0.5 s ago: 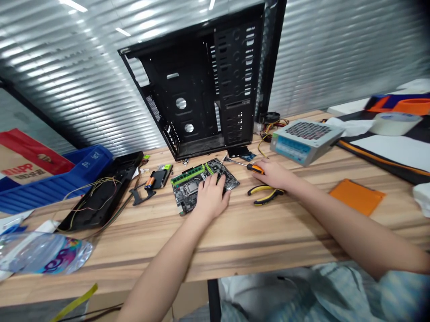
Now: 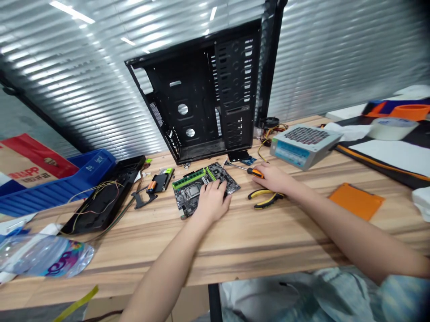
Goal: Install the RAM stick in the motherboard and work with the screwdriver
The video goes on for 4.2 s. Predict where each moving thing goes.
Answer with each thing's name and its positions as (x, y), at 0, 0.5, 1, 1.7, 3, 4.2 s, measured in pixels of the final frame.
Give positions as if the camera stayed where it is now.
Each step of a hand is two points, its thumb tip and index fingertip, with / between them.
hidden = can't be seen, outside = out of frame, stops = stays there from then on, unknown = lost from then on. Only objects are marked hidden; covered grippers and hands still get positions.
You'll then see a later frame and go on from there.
left hand: (230, 196)/(227, 183) (230, 196)/(227, 185) (230, 194)/(226, 187) (227, 192)/(223, 181) (226, 191)/(220, 188) (225, 192)/(219, 185)
right hand: (253, 177)/(253, 172) (252, 177)/(252, 172) (253, 177)/(252, 172) (246, 198)/(243, 188) (243, 191)/(239, 193) (251, 201)/(246, 195)

